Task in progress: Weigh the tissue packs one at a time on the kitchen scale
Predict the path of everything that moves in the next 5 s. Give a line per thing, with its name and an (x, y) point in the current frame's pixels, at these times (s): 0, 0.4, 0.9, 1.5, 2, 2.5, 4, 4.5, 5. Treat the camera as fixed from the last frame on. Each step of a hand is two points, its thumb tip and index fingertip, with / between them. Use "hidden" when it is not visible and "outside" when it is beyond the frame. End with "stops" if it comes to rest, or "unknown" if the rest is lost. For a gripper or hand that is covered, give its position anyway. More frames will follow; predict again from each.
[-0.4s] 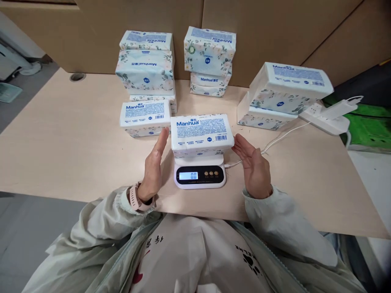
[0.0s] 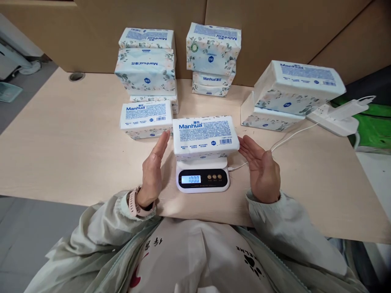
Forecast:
white floral Manhua tissue pack: (147, 120) (147, 120) (147, 120) (147, 120) (147, 120) (147, 120) (147, 122) (190, 124) (202, 134)
left hand: (152, 153)/(166, 132) (156, 151)/(165, 134) (159, 150)/(166, 134) (155, 151)/(165, 135) (149, 150)/(163, 137) (147, 149)/(165, 141) (98, 116)/(121, 117) (151, 145)/(160, 123) (157, 147)/(161, 128)
right hand: (269, 149)/(245, 137) (269, 149)/(242, 138) (272, 149)/(242, 140) (274, 150)/(247, 142) (274, 150)/(247, 143) (271, 150)/(245, 143) (172, 117)/(171, 125) (239, 142)/(221, 122) (255, 145)/(241, 138)

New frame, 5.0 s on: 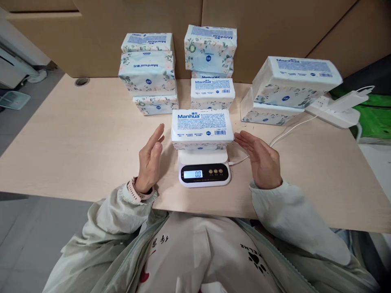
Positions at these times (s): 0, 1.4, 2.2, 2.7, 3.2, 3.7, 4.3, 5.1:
white floral Manhua tissue pack: (202, 129) (202, 129) (204, 126) (219, 59) (214, 72) stops
white floral Manhua tissue pack: (147, 72) (147, 72) (147, 72) (147, 72) (147, 72) (146, 74) (199, 125) (201, 126)
left hand: (160, 142)/(163, 125) (160, 141)/(168, 129) (175, 140)/(186, 128) (201, 78)/(200, 71) (162, 80)/(156, 70) (95, 68)/(130, 68) (172, 154)/(175, 129) (155, 140)/(163, 136)
right hand: (254, 138)/(241, 132) (248, 142)/(235, 139) (221, 153)/(230, 120) (229, 85)/(241, 55) (236, 80)/(241, 65) (157, 61)/(171, 68) (223, 153)/(229, 121) (253, 148)/(243, 145)

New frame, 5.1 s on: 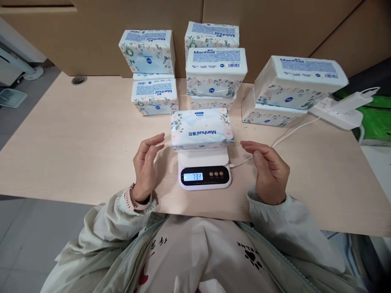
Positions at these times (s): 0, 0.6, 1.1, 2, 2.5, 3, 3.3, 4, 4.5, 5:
white floral Manhua tissue pack: (201, 129) (201, 129) (201, 129) (136, 125) (141, 123) stops
white floral Manhua tissue pack: (155, 96) (155, 96) (155, 96) (155, 96) (153, 84) (150, 67) (206, 131) stops
left hand: (154, 143)/(162, 138) (156, 142)/(162, 138) (153, 141)/(159, 135) (109, 136)/(117, 129) (88, 80)/(116, 101) (70, 98)/(122, 80) (174, 155)/(183, 139) (159, 144)/(169, 136) (158, 145)/(169, 138) (156, 147)/(169, 137)
right hand: (255, 151)/(245, 148) (251, 152)/(244, 149) (244, 147)/(238, 143) (154, 147)/(154, 115) unknown

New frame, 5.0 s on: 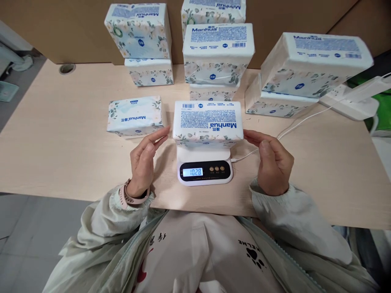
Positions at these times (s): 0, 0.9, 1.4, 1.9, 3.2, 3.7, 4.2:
white floral Manhua tissue pack: (208, 123) (208, 123) (208, 123) (198, 118) (118, 74) stops
white floral Manhua tissue pack: (139, 31) (139, 31) (139, 31) (139, 31) (139, 31) outside outside
white floral Manhua tissue pack: (150, 72) (150, 72) (150, 72) (150, 72) (150, 72) (103, 20) (32, 168)
left hand: (151, 142)/(165, 131) (151, 146)/(162, 125) (155, 148)/(164, 126) (160, 150)/(163, 122) (34, 24)/(88, 48) outside outside
right hand: (261, 141)/(249, 132) (258, 142)/(248, 132) (257, 142)/(248, 132) (233, 153)/(234, 116) (168, 34)/(153, 41) unknown

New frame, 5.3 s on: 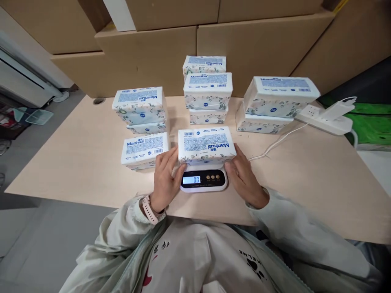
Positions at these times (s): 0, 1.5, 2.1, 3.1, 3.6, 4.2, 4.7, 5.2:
white floral Manhua tissue pack: (206, 146) (207, 145) (207, 145) (289, 171) (297, 179) stops
white floral Manhua tissue pack: (145, 151) (145, 151) (145, 151) (145, 151) (145, 151) (146, 152) (206, 149) (207, 148)
left hand: (184, 164)/(184, 147) (148, 170)/(159, 166) (165, 173)/(161, 137) (249, 210)/(255, 166) (169, 161)/(164, 140) (119, 157)/(136, 153) (183, 163)/(185, 143) (168, 160)/(171, 146)
right hand: (225, 164)/(221, 148) (256, 156)/(247, 137) (249, 152)/(241, 137) (327, 182)/(324, 162) (251, 164)/(245, 142) (150, 156)/(165, 140) (231, 161)/(232, 141) (248, 161)/(239, 146)

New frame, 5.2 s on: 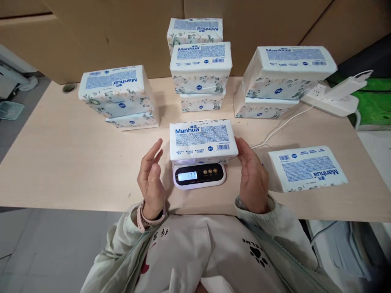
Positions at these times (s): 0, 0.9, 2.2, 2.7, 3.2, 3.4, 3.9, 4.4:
white floral Manhua tissue pack: (304, 168) (304, 168) (304, 168) (304, 168) (304, 168) (304, 168) (239, 142) (192, 135)
white floral Manhua tissue pack: (203, 142) (203, 142) (202, 144) (108, 168) (113, 152) stops
left hand: (157, 162)/(160, 144) (159, 162)/(163, 148) (172, 166)/(166, 142) (86, 184)/(74, 176) (149, 206)/(133, 179) (270, 219)/(271, 179) (210, 211)/(198, 148) (155, 164)/(154, 140)
right hand: (249, 156)/(238, 138) (249, 157)/(238, 139) (237, 159)/(240, 136) (136, 205)/(145, 150) (318, 224)/(290, 181) outside (284, 173)/(282, 129) (236, 153)/(234, 130)

